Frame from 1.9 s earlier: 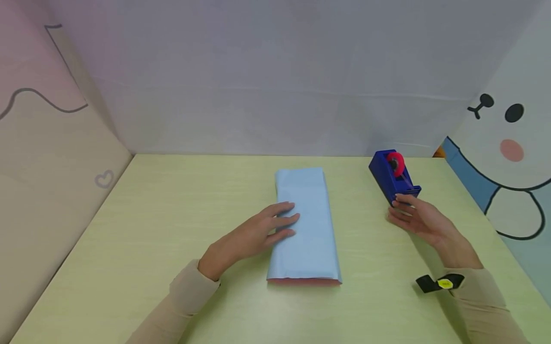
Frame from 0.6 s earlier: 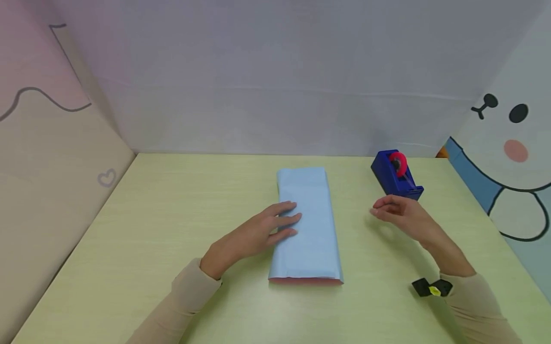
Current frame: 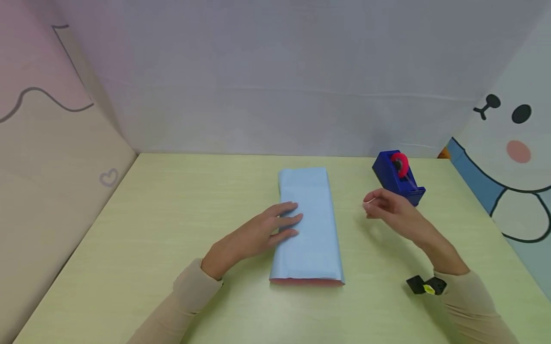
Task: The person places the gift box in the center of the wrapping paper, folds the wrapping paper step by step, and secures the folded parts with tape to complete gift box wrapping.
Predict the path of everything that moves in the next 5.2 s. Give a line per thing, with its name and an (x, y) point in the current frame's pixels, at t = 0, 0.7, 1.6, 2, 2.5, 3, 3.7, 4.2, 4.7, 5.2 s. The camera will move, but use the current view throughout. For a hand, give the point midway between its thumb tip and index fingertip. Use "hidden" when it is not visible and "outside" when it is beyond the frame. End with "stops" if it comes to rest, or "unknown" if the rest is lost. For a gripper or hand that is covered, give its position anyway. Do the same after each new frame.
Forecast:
small piece of clear tape: (366, 204) (354, 202) (333, 204) (331, 204) (330, 204) (327, 205) stops
right hand: (364, 205) (355, 205) (335, 207) (333, 207) (331, 205) (329, 206) (331, 210) stops

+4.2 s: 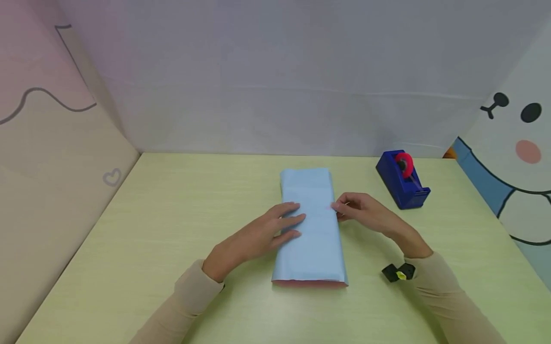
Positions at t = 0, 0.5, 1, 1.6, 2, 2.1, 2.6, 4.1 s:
right hand: (333, 210) (334, 211) (336, 214) (337, 213) (337, 213) (338, 213) (334, 214) (330, 222)

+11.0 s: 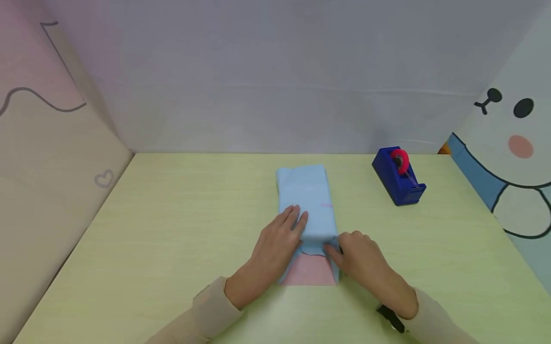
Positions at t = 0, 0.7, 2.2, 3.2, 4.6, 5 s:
right hand: (333, 253) (334, 259) (324, 267) (318, 261) (315, 259) (314, 261)

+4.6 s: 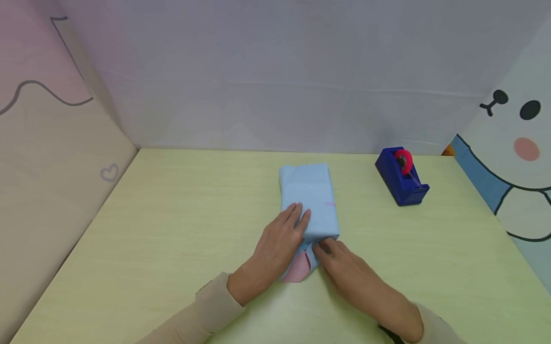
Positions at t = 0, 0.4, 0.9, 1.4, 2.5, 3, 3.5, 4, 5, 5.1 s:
right hand: (316, 257) (315, 259) (312, 257) (312, 259) (316, 266) (311, 260) (310, 260) (310, 265) (307, 293) (308, 287)

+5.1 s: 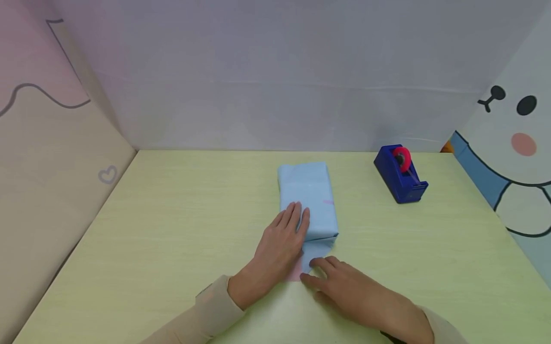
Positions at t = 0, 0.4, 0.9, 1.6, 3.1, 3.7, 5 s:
left hand: (303, 226) (302, 223) (303, 224) (292, 223) (290, 253) (297, 248) (300, 248)
right hand: (308, 286) (320, 245) (322, 229) (318, 228) (319, 230) (319, 229) (314, 239)

